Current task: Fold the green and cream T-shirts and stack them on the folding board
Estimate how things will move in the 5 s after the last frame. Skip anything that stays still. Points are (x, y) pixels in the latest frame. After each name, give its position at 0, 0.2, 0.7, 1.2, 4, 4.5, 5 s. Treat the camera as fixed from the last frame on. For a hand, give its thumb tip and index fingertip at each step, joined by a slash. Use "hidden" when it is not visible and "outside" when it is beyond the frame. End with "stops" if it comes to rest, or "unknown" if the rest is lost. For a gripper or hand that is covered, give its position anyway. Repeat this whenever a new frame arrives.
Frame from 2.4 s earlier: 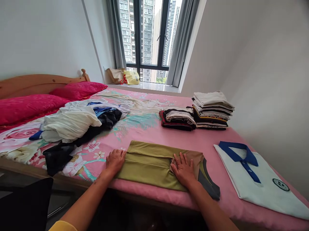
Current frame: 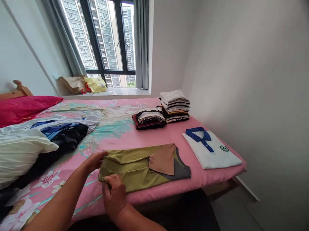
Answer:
olive green T-shirt with panda patch: (142, 168) (155, 165) (167, 164) (168, 164) (159, 171) (138, 130) (137, 175)
left hand: (111, 152)/(109, 155) (134, 140)/(131, 141) (174, 146)/(171, 148) (171, 148)/(171, 148) (150, 190)/(147, 187) (116, 138)/(120, 135) (112, 212)/(122, 206)
right hand: (105, 183)/(102, 183) (139, 171)/(136, 172) (181, 169)/(179, 173) (182, 169)/(181, 175) (147, 150)/(146, 149) (152, 123)/(151, 122) (166, 182)/(157, 182)

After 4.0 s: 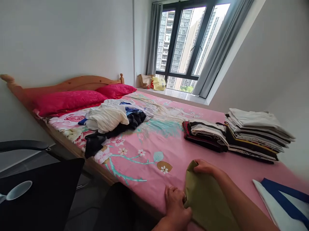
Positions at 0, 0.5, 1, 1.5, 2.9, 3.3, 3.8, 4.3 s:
olive green T-shirt with panda patch: (207, 199) (201, 140) (179, 182) (177, 186) stops
left hand: (188, 210)/(185, 204) (178, 137)/(182, 135) (149, 197)/(158, 200) (159, 167)/(159, 172) (162, 162)/(158, 164) (160, 160)/(156, 166) (162, 160)/(156, 165) (160, 162)/(156, 164)
right hand: (196, 164)/(196, 163) (223, 141)/(221, 138) (213, 220)/(202, 211) (205, 183)/(203, 183) (197, 168)/(200, 175) (200, 173)/(202, 178) (197, 173)/(201, 180) (200, 174)/(203, 178)

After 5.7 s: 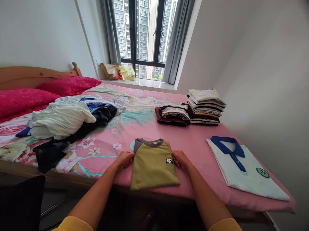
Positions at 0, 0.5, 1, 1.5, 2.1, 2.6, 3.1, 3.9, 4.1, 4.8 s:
olive green T-shirt with panda patch: (154, 165) (154, 164) (154, 164) (154, 166) (154, 166) (154, 165) (154, 165) (156, 182) (157, 183) (160, 192)
left hand: (135, 155)/(131, 158) (136, 156)/(131, 162) (138, 162)/(131, 167) (139, 168)/(131, 172) (136, 173)/(128, 184) (136, 184)/(130, 192) (137, 183)/(131, 188) (139, 200)/(140, 194) (139, 193)/(144, 190) (145, 209)/(148, 199)

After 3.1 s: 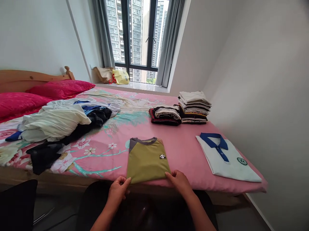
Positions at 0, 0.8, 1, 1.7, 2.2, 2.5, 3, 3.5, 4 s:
olive green T-shirt with panda patch: (147, 160) (149, 175) (150, 175) (153, 182) (202, 178) (251, 132) (236, 149) (235, 152) (240, 147)
left hand: (132, 177)/(126, 183) (134, 191)/(135, 188) (134, 185)/(139, 182) (139, 197)/(143, 190) (179, 178)/(181, 173) (230, 134)/(226, 129) (228, 158)/(221, 156) (224, 161)/(216, 154) (234, 168)/(233, 155)
right hand: (166, 172)/(171, 178) (171, 187)/(169, 189) (173, 183)/(167, 182) (176, 189)/(170, 183) (241, 179)/(230, 176) (278, 137)/(273, 136) (260, 162)/(256, 163) (260, 168)/(260, 167) (255, 161)/(250, 154)

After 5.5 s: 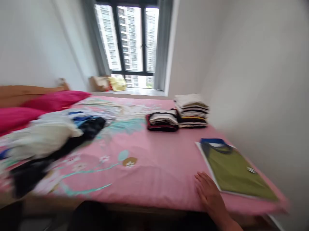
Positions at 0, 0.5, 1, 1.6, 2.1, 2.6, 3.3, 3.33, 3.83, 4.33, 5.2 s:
cream T-shirt: (43, 138) (43, 138) (36, 141) (122, 163) (128, 163) (134, 179) (130, 182) (130, 184) (130, 211) (153, 212) (156, 211)
right hand: (196, 186)/(193, 176) (130, 179)/(132, 170) (130, 179)/(132, 170) (129, 176)/(135, 164) unknown

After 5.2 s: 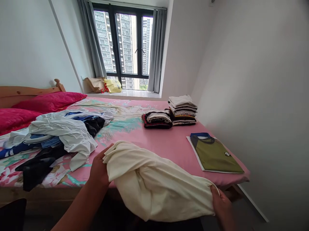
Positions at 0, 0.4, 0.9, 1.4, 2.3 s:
cream T-shirt: (157, 185) (158, 198) (168, 188) (167, 179) (147, 165)
left hand: (117, 145)/(125, 145) (152, 160)/(160, 169) (96, 164)/(96, 161) (104, 125)/(104, 125) (117, 198)/(122, 194)
right hand: (212, 184)/(209, 188) (171, 188)/(170, 175) unknown

